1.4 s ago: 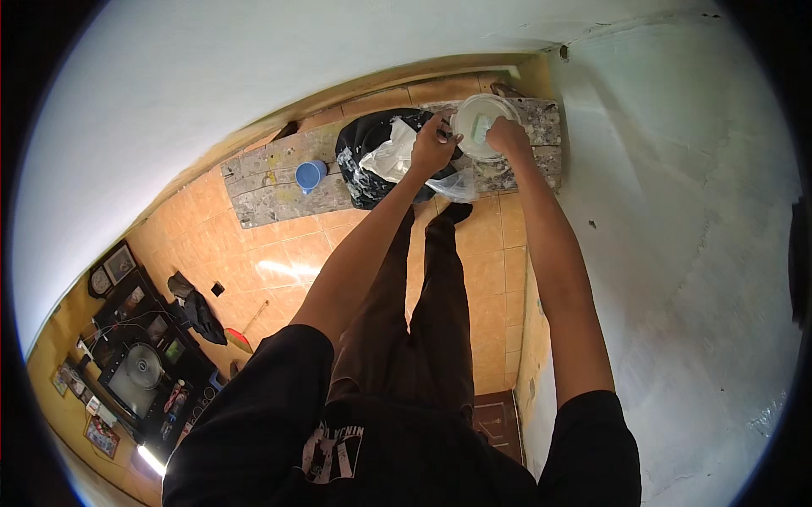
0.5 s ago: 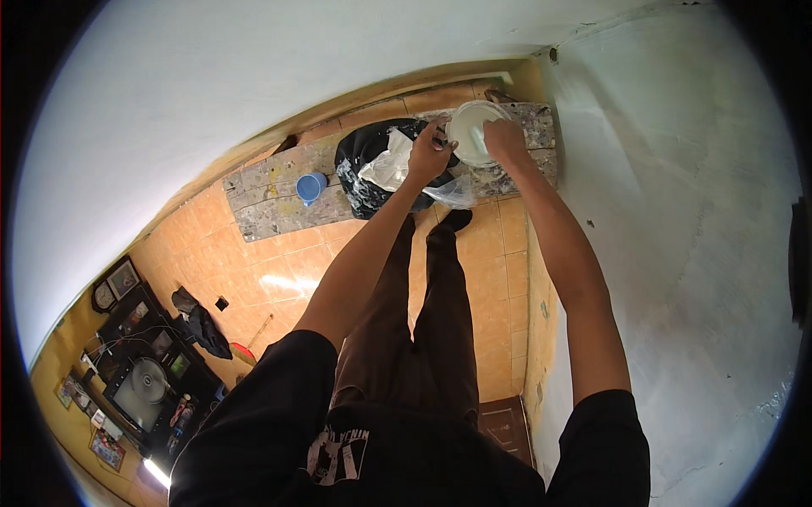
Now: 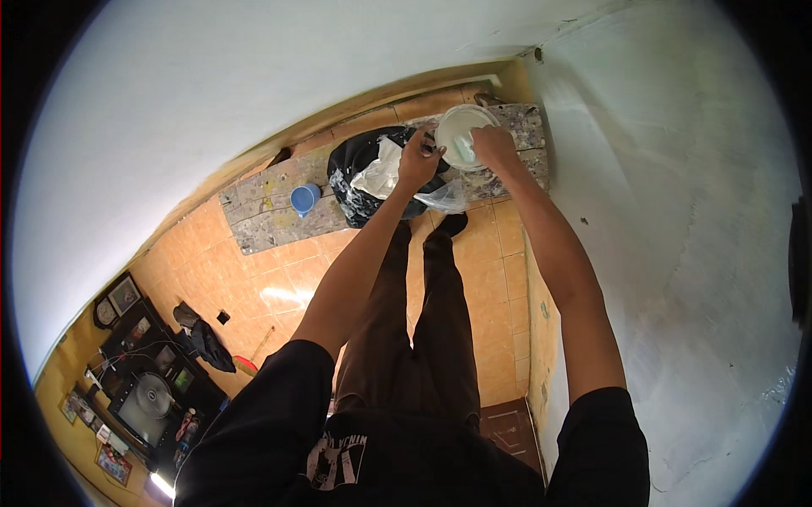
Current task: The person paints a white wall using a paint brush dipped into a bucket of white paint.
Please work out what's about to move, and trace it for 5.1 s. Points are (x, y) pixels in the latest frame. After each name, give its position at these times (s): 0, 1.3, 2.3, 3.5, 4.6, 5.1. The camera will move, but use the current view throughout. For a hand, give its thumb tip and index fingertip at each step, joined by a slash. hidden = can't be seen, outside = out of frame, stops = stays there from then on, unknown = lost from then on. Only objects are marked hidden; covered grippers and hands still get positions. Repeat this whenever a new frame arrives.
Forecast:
green paint brush: (466, 147) (481, 144) (479, 155) (516, 63) (508, 55) (522, 59)
left hand: (445, 149)/(435, 124) (443, 149)/(432, 126) (444, 149)/(432, 126) (437, 128)/(432, 119) (430, 134)/(423, 132) (427, 135)/(421, 131)
right hand: (477, 137)/(478, 139) (489, 158)/(507, 154) (489, 173)/(496, 180) (510, 78)/(504, 86) (503, 73)/(494, 81) (512, 76)/(500, 80)

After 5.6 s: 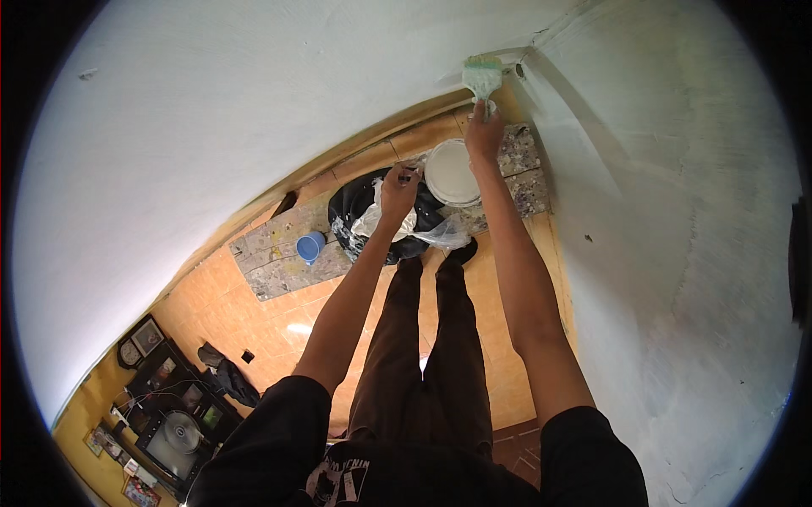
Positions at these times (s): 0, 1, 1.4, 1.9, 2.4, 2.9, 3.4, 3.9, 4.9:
green paint brush: (482, 80) (482, 85) (526, 68) (506, 88) (486, 100) (463, 168) (454, 176) (445, 175) (457, 179)
right hand: (474, 102)/(478, 107) (480, 104)/(484, 107) (514, 92)/(507, 95) (506, 98)/(492, 105) (498, 125)/(485, 136) (473, 183)/(487, 176) (457, 179)/(466, 166) (458, 174)/(459, 170) (466, 184)/(472, 171)

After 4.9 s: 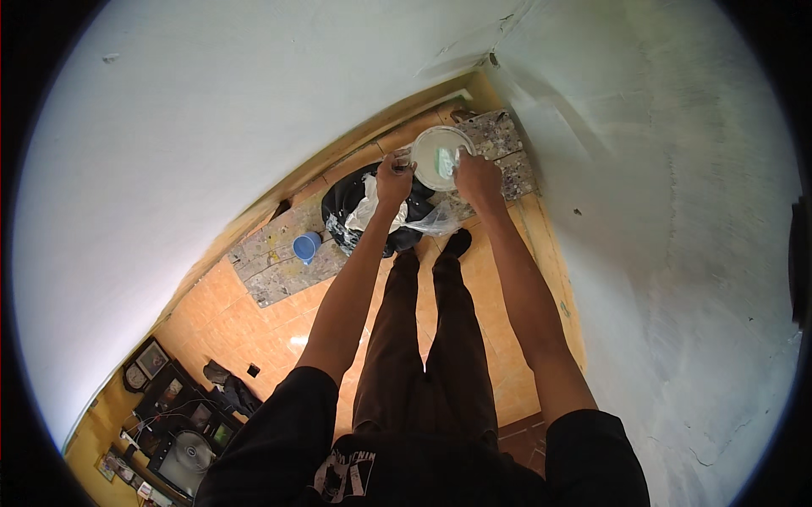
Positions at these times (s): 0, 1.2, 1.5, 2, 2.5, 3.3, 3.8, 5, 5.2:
green paint brush: (448, 162) (456, 165) (452, 165) (513, 190) (554, 223) (565, 224) stops
left hand: (412, 165)/(403, 153) (413, 165)/(401, 156) (409, 165)/(398, 158) (439, 211)/(437, 200) (475, 242)/(475, 232) (467, 250)/(469, 240) (474, 256)/(475, 246) (470, 265)/(472, 255) (471, 265)/(473, 257)
right hand: (458, 166)/(462, 153) (466, 184)/(473, 184) (466, 186)/(479, 188) (512, 220)/(512, 227) (544, 240)/(544, 244) (559, 241)/(557, 248) (562, 243)/(561, 248) (551, 232)/(549, 237) (555, 229)/(553, 234)

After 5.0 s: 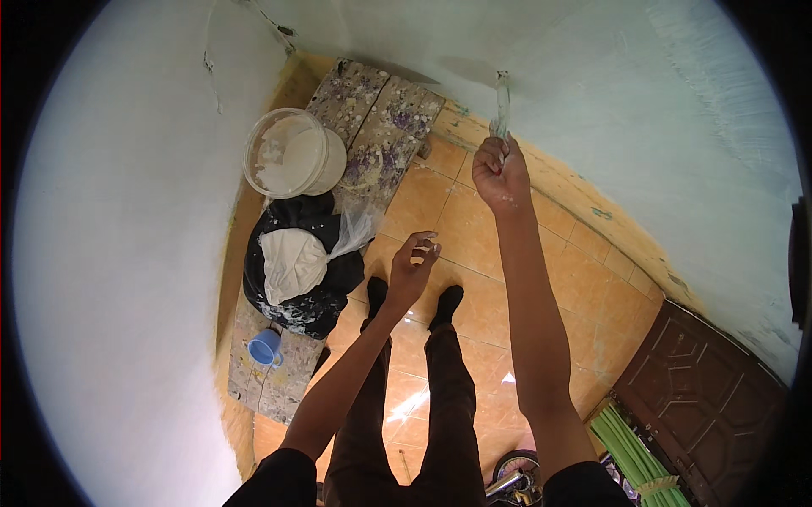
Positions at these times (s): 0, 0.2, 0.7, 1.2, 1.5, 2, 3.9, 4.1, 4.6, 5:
green paint brush: (502, 104) (505, 96) (504, 106) (501, 98) (505, 97) (503, 97) (515, 109) (523, 99) (529, 96) (551, 69)
right hand: (503, 129)/(504, 136) (503, 121)/(504, 128) (501, 127)/(502, 136) (504, 122)/(505, 135) (505, 123)/(505, 134) (503, 118)/(503, 127) (508, 138)/(500, 147) (507, 114)/(504, 123) (525, 110)/(520, 116) (536, 111)/(530, 125)

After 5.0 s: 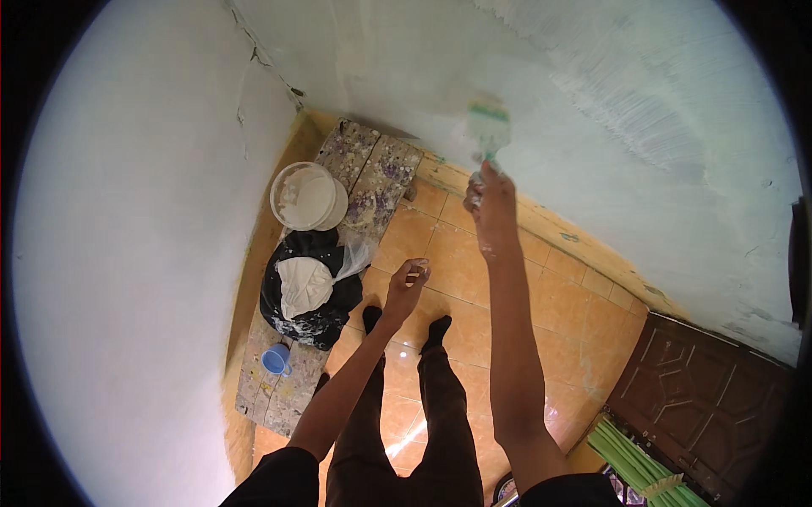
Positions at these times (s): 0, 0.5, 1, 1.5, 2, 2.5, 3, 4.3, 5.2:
green paint brush: (488, 131) (476, 121) (547, 52) (456, 146) (481, 115) (524, 68) (459, 171) (478, 169) (553, 129)
left hand: (427, 272)/(425, 264) (418, 283)/(417, 275) (427, 278)/(425, 270) (411, 282)/(409, 275) (413, 271)/(410, 263) (411, 266)/(409, 259) (420, 259)/(416, 253) (420, 272)/(418, 265) (441, 293)/(437, 286)
right hand: (480, 162)/(476, 172) (480, 132)/(483, 139) (542, 99)/(520, 111) (448, 164)/(440, 179) (480, 133)/(471, 148) (507, 103)/(494, 129) (456, 178)/(446, 190) (470, 181)/(459, 192) (537, 158)/(524, 170)

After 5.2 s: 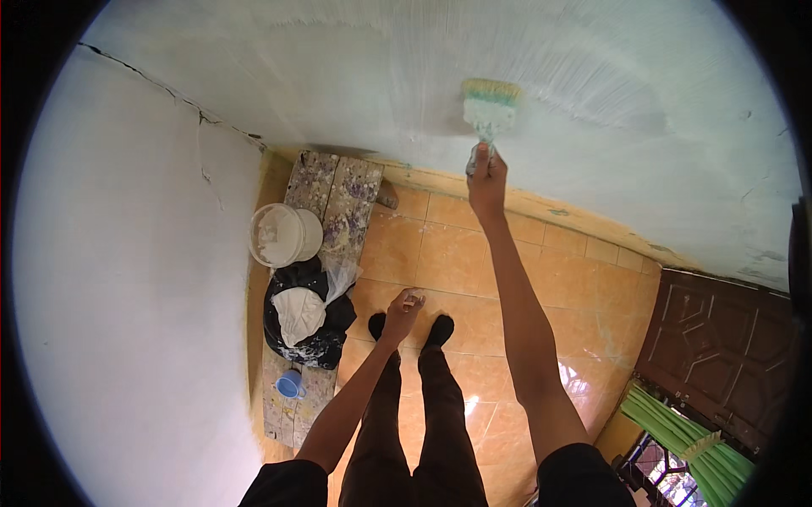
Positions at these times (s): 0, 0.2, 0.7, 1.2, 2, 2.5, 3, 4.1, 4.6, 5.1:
green paint brush: (488, 113) (448, 161) (482, 133) (556, 49) (471, 156) (634, 63) (483, 174) (544, 134) (578, 155) (705, 72)
left hand: (422, 298)/(418, 292) (416, 298)/(413, 293) (418, 291)/(415, 284) (429, 311)/(425, 303) (413, 318)/(410, 310) (428, 306)/(425, 299) (422, 310)/(419, 303) (424, 306)/(420, 299) (427, 312)/(422, 304) (455, 301)/(448, 292)
right hand: (478, 148)/(469, 163) (446, 182)/(440, 198) (488, 155)/(481, 178) (548, 96)/(528, 127) (481, 170)/(472, 187) (626, 94)/(597, 122) (486, 192)/(480, 206) (537, 165)/(523, 184) (574, 176)/(559, 196) (697, 119)/(675, 149)

